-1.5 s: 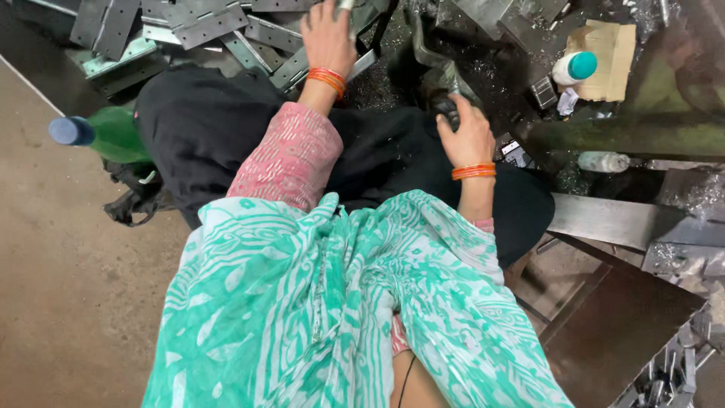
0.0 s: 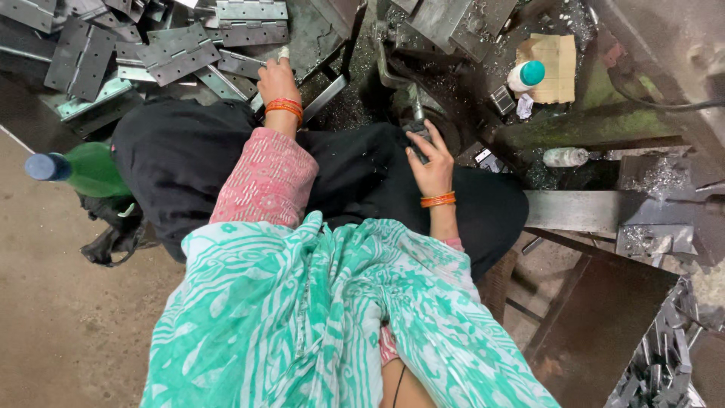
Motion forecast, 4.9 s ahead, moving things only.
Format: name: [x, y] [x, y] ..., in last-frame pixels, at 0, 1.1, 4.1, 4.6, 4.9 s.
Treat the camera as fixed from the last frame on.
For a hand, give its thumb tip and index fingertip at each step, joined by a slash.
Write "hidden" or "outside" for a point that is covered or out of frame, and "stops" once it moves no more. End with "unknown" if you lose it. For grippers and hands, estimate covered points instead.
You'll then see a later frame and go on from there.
metal press lever with black knob: [417, 122] [418, 130] [414, 130] [405, 143] [410, 134]
steel hinge with holes: [279, 66] [439, 5] hidden hidden hidden
left hand: [282, 62]/[283, 43] [418, 44]/[441, 29] unknown
right hand: [409, 148]/[411, 131] [404, 147]/[410, 128] [404, 150]/[411, 132] [393, 158]/[398, 141] [397, 151]/[403, 131]

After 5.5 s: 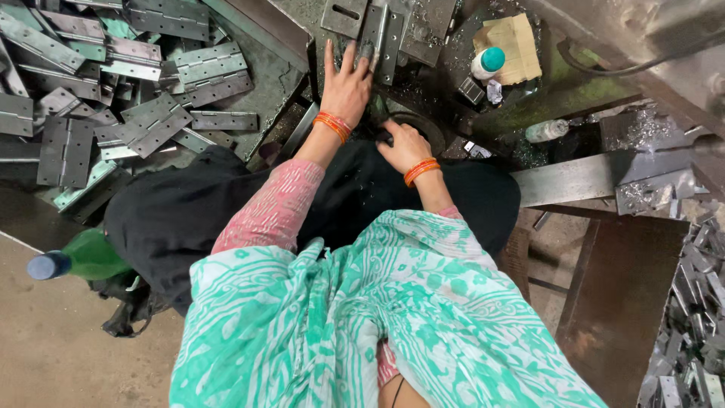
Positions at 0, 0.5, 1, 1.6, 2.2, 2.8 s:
steel hinge with holes: [383, 43] [390, 65] [389, 37] [394, 21] [395, 5] [398, 1]
left hand: [371, 78]/[370, 63] [371, 66]/[367, 53] [365, 42]/[358, 4] [381, 47]/[383, 30] [390, 26]/[384, 11] [387, 24]/[388, 8]
right hand: [378, 143]/[383, 126] [402, 94]/[411, 73] [409, 56]/[413, 34] [380, 156]/[385, 128] [386, 146]/[393, 123] [384, 149]/[391, 126]

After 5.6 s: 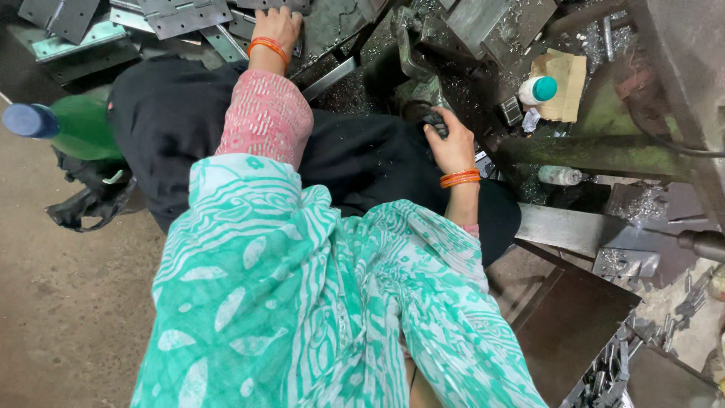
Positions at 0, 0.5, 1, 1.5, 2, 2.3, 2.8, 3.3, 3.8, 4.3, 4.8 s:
metal press lever with black knob: [432, 116] [432, 120] [426, 118] [413, 112] [408, 110] [409, 114] [410, 115] [402, 133] [417, 106] [406, 132] [416, 112]
steel hinge with holes: hidden [304, 10] [302, 15] [292, 16] outside outside outside outside outside outside outside
right hand: [427, 127]/[435, 109] [423, 132]/[431, 113] [413, 133]/[423, 113] [393, 128]/[404, 111] [384, 125]/[395, 107] [387, 132]/[400, 115] [390, 135]/[403, 119] [382, 151]/[394, 127] [402, 129]/[414, 113] [385, 149]/[396, 126] [404, 134]/[417, 118]

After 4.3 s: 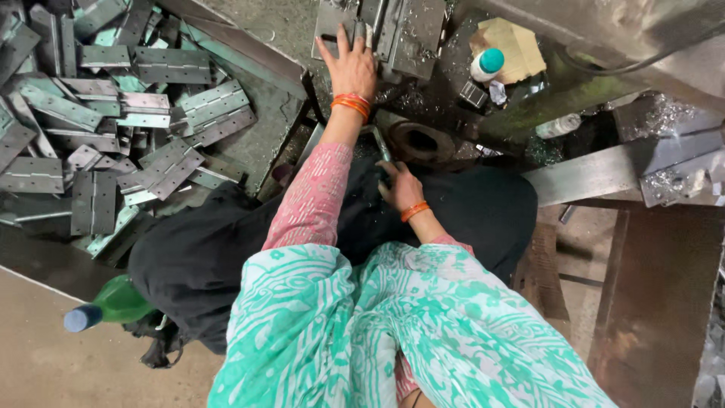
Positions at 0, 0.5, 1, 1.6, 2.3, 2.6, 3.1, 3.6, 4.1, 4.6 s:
metal press lever with black knob: [385, 163] [383, 143] [386, 156] [387, 160] [385, 168] [387, 149] [383, 144] [399, 153] stops
steel hinge with holes: [379, 25] [383, 15] [385, 8] [383, 12] [386, 10] outside [374, 54] [374, 67] [407, 50] [375, 43]
left hand: [368, 53]/[366, 41] [373, 47]/[375, 24] [376, 37]/[375, 17] [371, 24]/outside [374, 17]/[374, 2] [380, 13]/outside [363, 88]/[364, 65] [362, 82]/[363, 64] [368, 51]/[360, 26] [363, 78]/[365, 55]
right hand: [377, 185]/[376, 161] [385, 165]/[390, 145] [380, 176]/[381, 151] [380, 181]/[383, 160] [377, 185]/[377, 165] [381, 169]/[383, 147] [379, 160]/[383, 140] [386, 128]/[391, 103] [430, 64]/[444, 55] [377, 122]/[378, 99]

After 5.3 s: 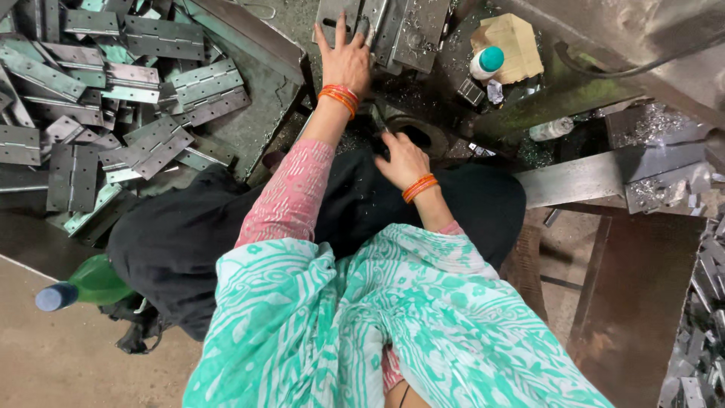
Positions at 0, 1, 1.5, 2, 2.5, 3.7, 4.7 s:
metal press lever with black knob: [383, 139] [383, 161] [381, 135] [382, 157] [382, 136] [383, 135] [384, 149]
steel hinge with holes: [382, 27] [392, 12] [389, 9] [387, 10] hidden hidden hidden
steel hinge with holes: [216, 108] [216, 108] [216, 108] [216, 108] [210, 108] [274, 67] [380, 28]
left hand: [367, 49]/[368, 30] [380, 26]/[382, 5] [377, 21]/[378, 12] [379, 19]/[380, 2] [249, 81]/[212, 62] [272, 82]/[256, 67] [375, 58]/[391, 34]
right hand: [377, 159]/[383, 135] [371, 178]/[372, 153] [383, 158]/[387, 137] [374, 172]/[375, 149] [385, 148]/[386, 128] [379, 153]/[381, 134] [378, 168]/[382, 145]

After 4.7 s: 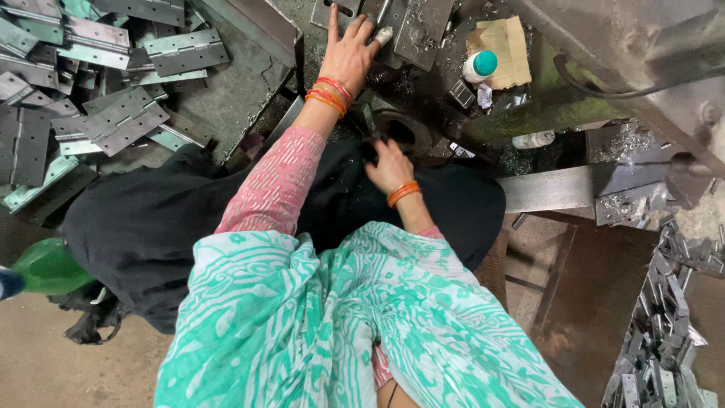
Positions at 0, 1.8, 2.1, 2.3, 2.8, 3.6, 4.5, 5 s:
metal press lever with black knob: [372, 143] [372, 147] [374, 130] [369, 154] [373, 130] [384, 140] [384, 140] [376, 122]
steel hinge with holes: [381, 16] hidden hidden hidden hidden [375, 45] [372, 40] [379, 13]
right hand: [363, 161]/[369, 137] [364, 161]/[370, 140] [371, 151]/[378, 128] [360, 169]/[363, 149] [367, 149]/[372, 127] [375, 122]/[384, 100] [381, 77]/[385, 55] [369, 127]/[375, 97]

